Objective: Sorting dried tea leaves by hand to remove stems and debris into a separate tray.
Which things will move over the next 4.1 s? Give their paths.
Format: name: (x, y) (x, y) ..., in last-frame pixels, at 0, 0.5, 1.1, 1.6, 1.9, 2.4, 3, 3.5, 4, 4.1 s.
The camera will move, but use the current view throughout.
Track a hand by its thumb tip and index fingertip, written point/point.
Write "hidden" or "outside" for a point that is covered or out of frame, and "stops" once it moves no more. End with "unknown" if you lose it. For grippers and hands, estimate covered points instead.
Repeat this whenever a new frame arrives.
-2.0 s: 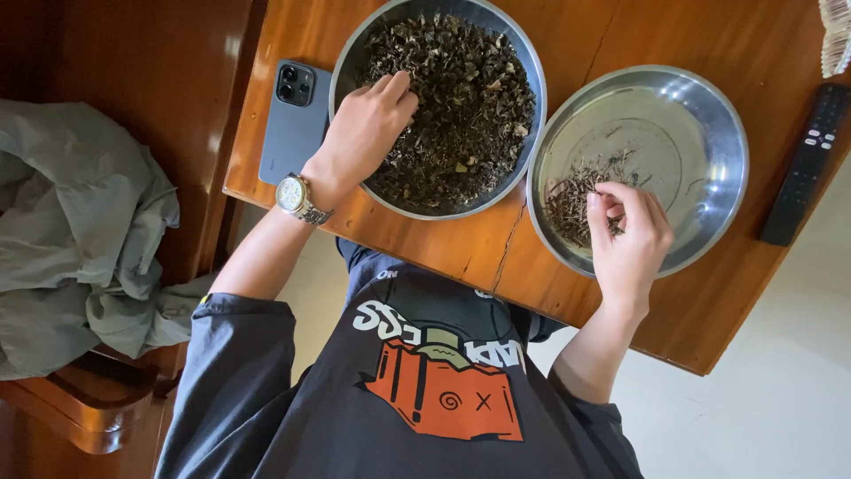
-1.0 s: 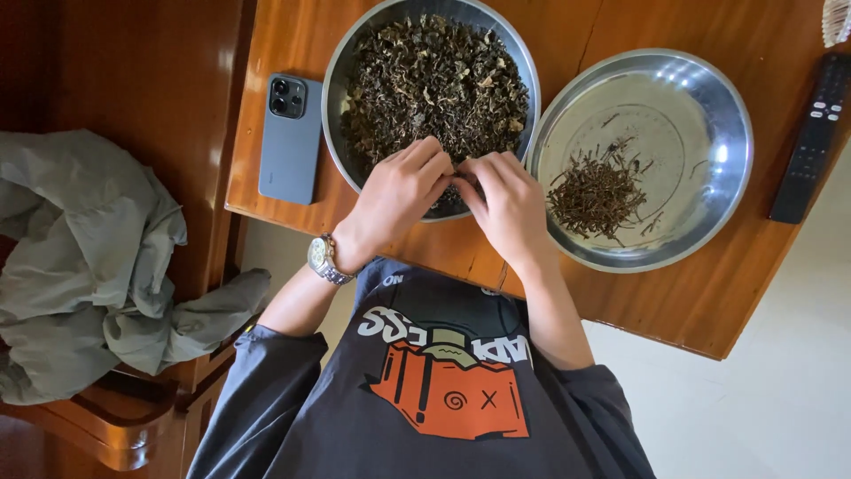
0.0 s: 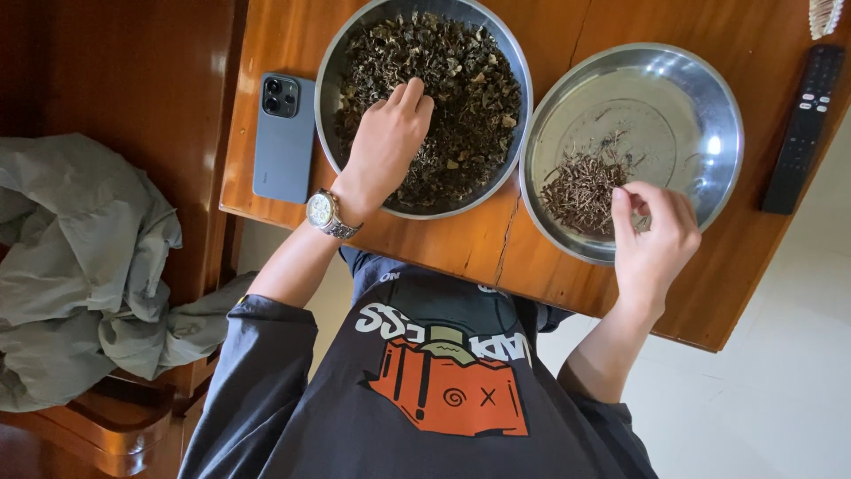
left hand: (390, 126)/(415, 123) (409, 124)/(429, 116) (434, 142)/(433, 139) (436, 162)/(450, 158) (428, 160)/(445, 154) (408, 97)/(422, 98) (426, 112)/(417, 123) (429, 148)/(425, 155) (424, 145)/(429, 132) (426, 145)/(431, 131)
right hand: (624, 186)/(626, 191) (611, 186)/(613, 188) (503, 172)/(509, 165) (448, 163)/(454, 161) (470, 166)/(469, 165) (594, 168)/(593, 170) (547, 160)/(543, 163) (446, 150)/(451, 149) (451, 145)/(452, 157) (450, 144)/(451, 156)

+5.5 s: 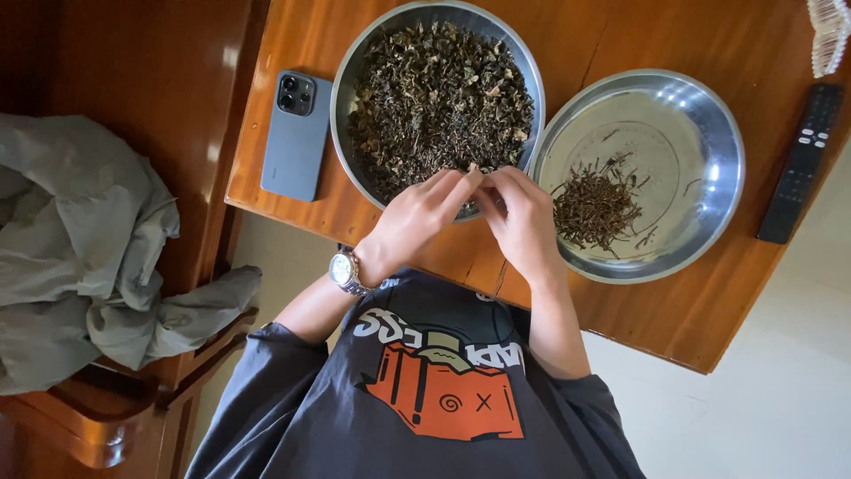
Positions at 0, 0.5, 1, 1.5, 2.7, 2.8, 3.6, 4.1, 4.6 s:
left hand: (463, 191)/(475, 177) (363, 114)/(393, 108) (380, 102)/(410, 95) (431, 140)/(432, 145) (449, 173)/(447, 175) (447, 176)/(444, 178) (440, 180)/(439, 187) (446, 190)/(452, 175) (420, 185)/(429, 147)
right hand: (475, 189)/(477, 188) (609, 190)/(614, 191) (607, 195)/(614, 200) (505, 182)/(512, 175) (460, 171)/(460, 173) (460, 174)/(460, 174) (451, 179)/(458, 179) (539, 187)/(541, 187) (612, 199)/(612, 200)

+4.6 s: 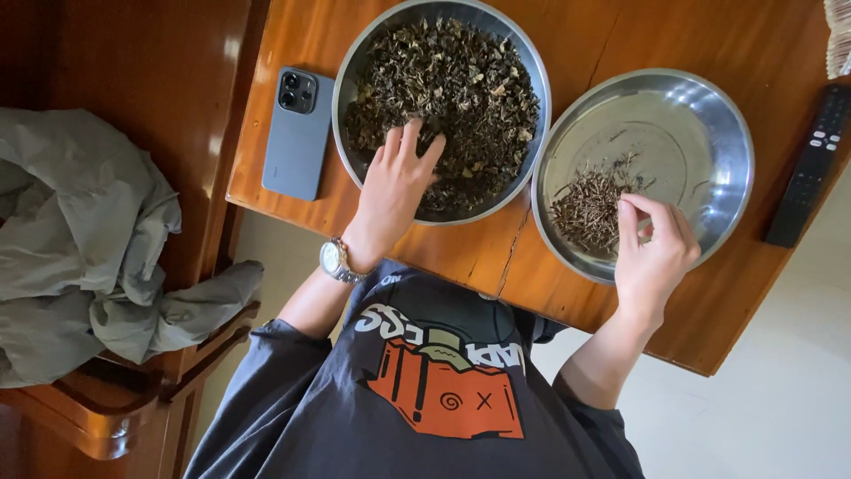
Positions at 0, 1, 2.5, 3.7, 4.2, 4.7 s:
left hand: (429, 180)/(439, 142) (423, 145)/(424, 121) (440, 146)/(445, 143) (442, 147)/(452, 145) (438, 147)/(448, 147) (438, 149)/(445, 148)
right hand: (626, 196)/(626, 197) (626, 196)/(633, 203) (456, 159)/(463, 149) (461, 155)/(461, 151) (458, 153)/(456, 158) (465, 151)/(461, 160)

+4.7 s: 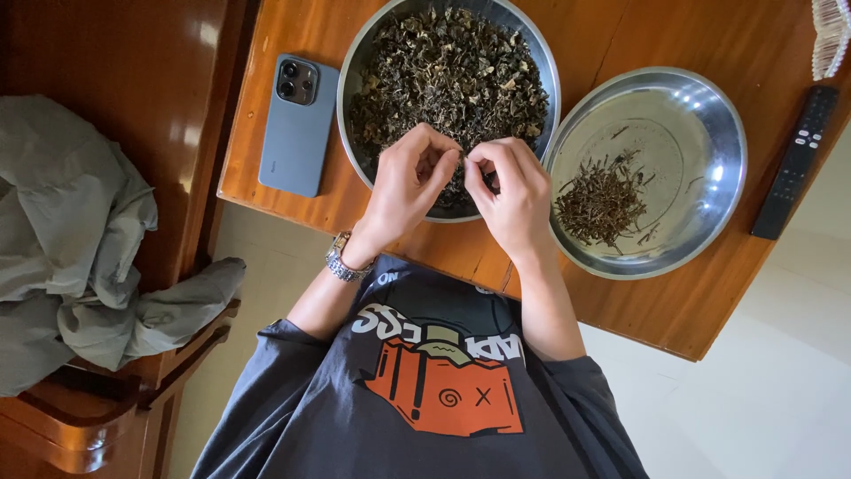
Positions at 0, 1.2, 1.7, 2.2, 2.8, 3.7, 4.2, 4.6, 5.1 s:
left hand: (449, 150)/(457, 149) (442, 166)/(437, 169) (424, 170)/(387, 96) (422, 131)/(425, 82) (432, 166)/(455, 83) (429, 118)/(462, 98) (435, 186)/(491, 113) (428, 108)/(477, 104) (458, 101)/(490, 67)
right hand: (476, 152)/(473, 161) (506, 177)/(504, 176) (628, 200)/(631, 190) (621, 199)/(623, 197) (599, 196)/(601, 192) stops

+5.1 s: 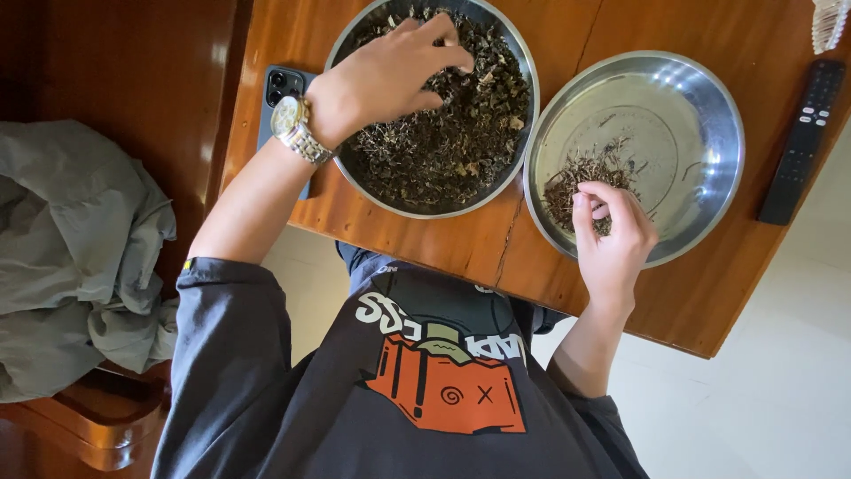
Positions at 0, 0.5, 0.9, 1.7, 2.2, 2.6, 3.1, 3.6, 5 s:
left hand: (438, 101)/(465, 67) (441, 141)/(485, 65) (430, 113)/(470, 91) (491, 148)/(510, 96) (465, 122)/(481, 90) (491, 151)/(527, 119) (493, 168)/(512, 145) (490, 115)/(469, 118) (477, 156)/(488, 119)

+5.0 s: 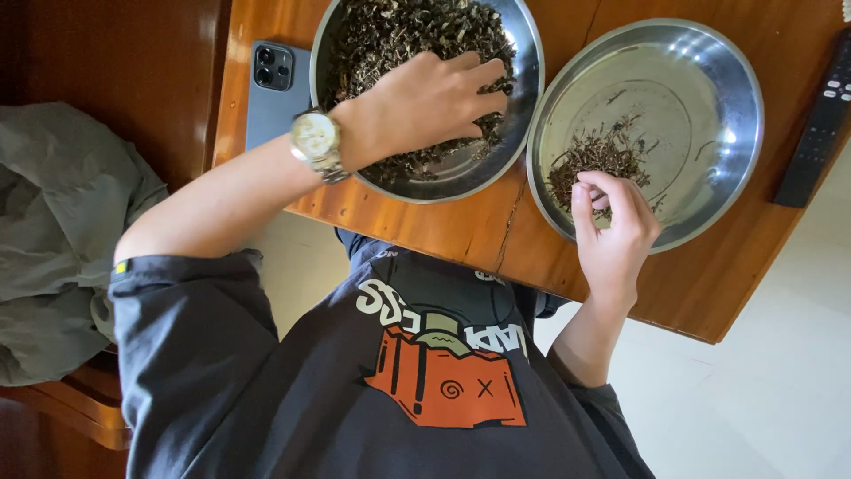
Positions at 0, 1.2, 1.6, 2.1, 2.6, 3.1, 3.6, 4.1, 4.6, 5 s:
left hand: (478, 137)/(490, 97) (426, 130)/(432, 137) (381, 124)/(462, 100) (399, 123)/(366, 69) (415, 34)/(388, 9) (408, 32)/(395, 28) (438, 62)/(418, 34) (430, 47)/(415, 57) (414, 45)/(416, 57) (413, 54)/(410, 62)
right hand: (584, 183)/(583, 178) (577, 181)/(574, 175) (578, 184)/(577, 178) (576, 188)/(577, 182) (576, 185)/(577, 179) (572, 181)/(572, 175) (570, 179)/(570, 173) (573, 179)/(575, 171) (568, 176)/(568, 170) (565, 176)/(565, 172)

